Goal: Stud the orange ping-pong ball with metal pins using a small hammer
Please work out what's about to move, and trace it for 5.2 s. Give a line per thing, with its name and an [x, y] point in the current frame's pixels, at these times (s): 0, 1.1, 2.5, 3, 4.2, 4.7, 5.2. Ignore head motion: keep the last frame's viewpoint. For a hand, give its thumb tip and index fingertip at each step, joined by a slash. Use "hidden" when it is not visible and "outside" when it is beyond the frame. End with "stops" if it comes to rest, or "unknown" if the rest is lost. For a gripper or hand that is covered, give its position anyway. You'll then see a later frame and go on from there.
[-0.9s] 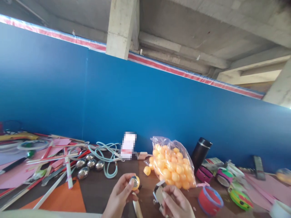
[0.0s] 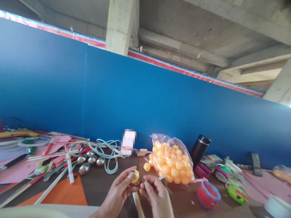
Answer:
orange ping-pong ball studded with metal pins: [135, 176] [140, 183] stops
left hand: [132, 174]/[136, 168] [138, 180]/[141, 180] [138, 180]/[141, 177] [138, 180]/[141, 177] stops
right hand: [146, 181]/[146, 179] [148, 179]/[148, 183] [144, 184]/[143, 186] [145, 183]/[144, 188] [145, 184]/[146, 191] [145, 183]/[146, 191] [146, 184]/[146, 194]

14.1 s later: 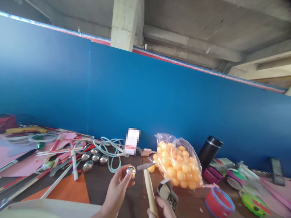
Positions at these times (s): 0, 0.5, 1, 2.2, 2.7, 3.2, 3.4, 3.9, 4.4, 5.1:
orange ping-pong ball studded with metal pins: [131, 171] [130, 171] [125, 167] [124, 167] [125, 167] [142, 184] [144, 188] [144, 189] [145, 190] [146, 193]
left hand: [131, 170]/[131, 168] [130, 170]/[131, 167] [124, 164]/[124, 162] [124, 165]/[125, 164] [125, 166]/[126, 164] [141, 180]/[144, 178] [142, 184]/[146, 183] [143, 184]/[146, 181] [144, 187]/[147, 181] [145, 189]/[148, 184]

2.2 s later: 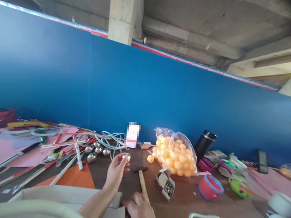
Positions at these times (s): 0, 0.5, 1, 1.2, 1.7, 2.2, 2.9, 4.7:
orange ping-pong ball studded with metal pins: [126, 157] [127, 158] [144, 171] [145, 175] [145, 176] [146, 177] [147, 179] [147, 179]
left hand: [126, 156]/[127, 155] [127, 157]/[128, 156] [143, 168]/[145, 167] [144, 172]/[147, 171] [144, 172]/[147, 169] [145, 174]/[148, 169] [146, 176]/[149, 172] [147, 178]/[148, 174]

